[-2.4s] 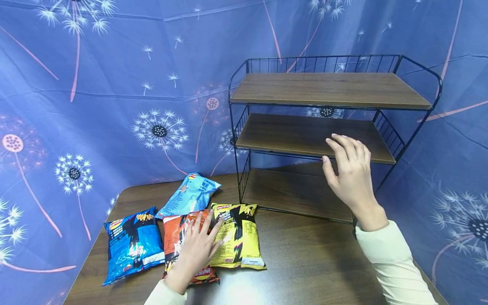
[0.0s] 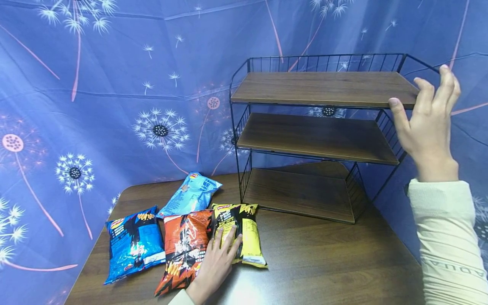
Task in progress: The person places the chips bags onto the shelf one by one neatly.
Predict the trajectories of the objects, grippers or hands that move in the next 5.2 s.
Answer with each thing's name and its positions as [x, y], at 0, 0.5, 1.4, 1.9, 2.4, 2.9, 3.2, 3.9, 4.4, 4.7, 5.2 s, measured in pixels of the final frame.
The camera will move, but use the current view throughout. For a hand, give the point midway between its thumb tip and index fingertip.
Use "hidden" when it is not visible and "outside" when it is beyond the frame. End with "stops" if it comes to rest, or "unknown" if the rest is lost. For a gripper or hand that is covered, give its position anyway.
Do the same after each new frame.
yellow and black chips bag: [239, 236] [240, 233] [243, 231] [242, 228] [242, 223] [241, 218] [239, 215] [234, 211] [230, 209] [228, 209] [227, 214]
left hand: [239, 250] [244, 247] [244, 238] [242, 230] [245, 224] [241, 216] [238, 210] [234, 202] [232, 207] [229, 204] [220, 203]

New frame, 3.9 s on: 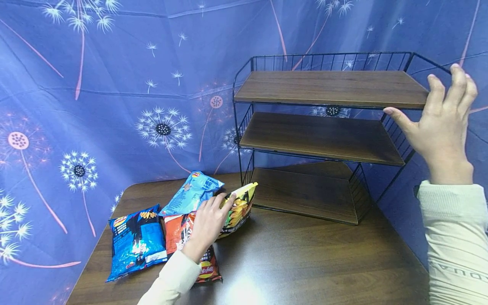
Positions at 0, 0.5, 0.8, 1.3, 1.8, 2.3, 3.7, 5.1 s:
yellow and black chips bag: [236, 211] [232, 209] [231, 209] [229, 213] [228, 219] [225, 222] [226, 226] [235, 236]
left hand: [236, 202] [234, 206] [231, 204] [222, 203] [216, 207] [215, 210] [219, 205] [219, 222]

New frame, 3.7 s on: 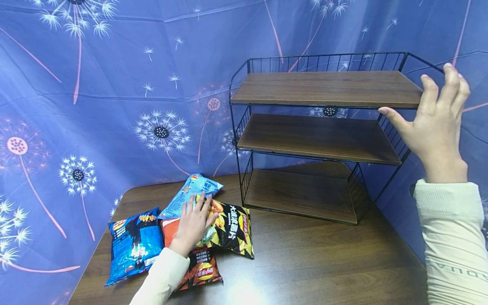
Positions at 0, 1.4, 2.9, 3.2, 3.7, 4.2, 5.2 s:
yellow and black chips bag: [225, 227] [234, 238] [243, 244] stops
left hand: [217, 207] [218, 224] [235, 231] [238, 234] [241, 236] stops

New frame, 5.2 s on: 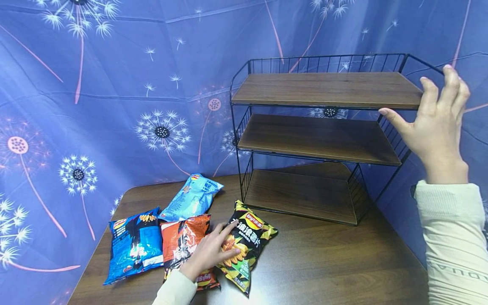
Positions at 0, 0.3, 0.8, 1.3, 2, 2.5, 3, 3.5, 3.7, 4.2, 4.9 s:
yellow and black chips bag: [244, 245] [244, 244] [244, 242] [245, 236] [247, 224] [249, 213] [253, 195] [255, 170] [259, 157] [269, 133] [277, 106]
left hand: [243, 238] [243, 238] [243, 236] [244, 230] [242, 219] [241, 208] [239, 188] [241, 161] [244, 147] [251, 118] [262, 86]

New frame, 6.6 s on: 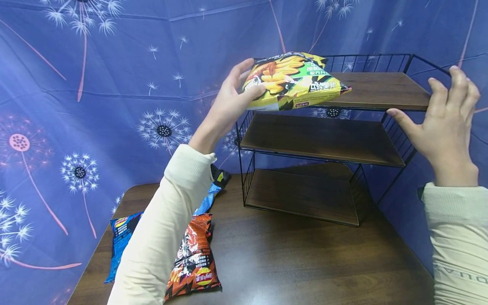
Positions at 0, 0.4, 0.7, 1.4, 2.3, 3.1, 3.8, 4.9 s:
yellow and black chips bag: [292, 82] [296, 79] [300, 78] [303, 76] [303, 73] [307, 69] stops
left hand: [265, 72] [268, 74] [276, 76] [274, 78] [284, 92] [292, 102] [269, 124] [222, 207]

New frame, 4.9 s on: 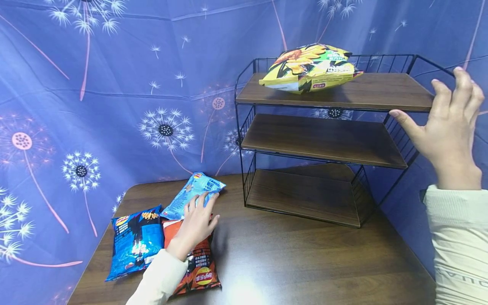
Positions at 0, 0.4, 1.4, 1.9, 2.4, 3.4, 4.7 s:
red-orange chips bag: [191, 254] [191, 254] [189, 252] [188, 252] [191, 251] [193, 254] [200, 249]
left hand: [222, 206] [214, 229] [207, 238] [207, 238] [209, 239] [213, 243] [216, 237]

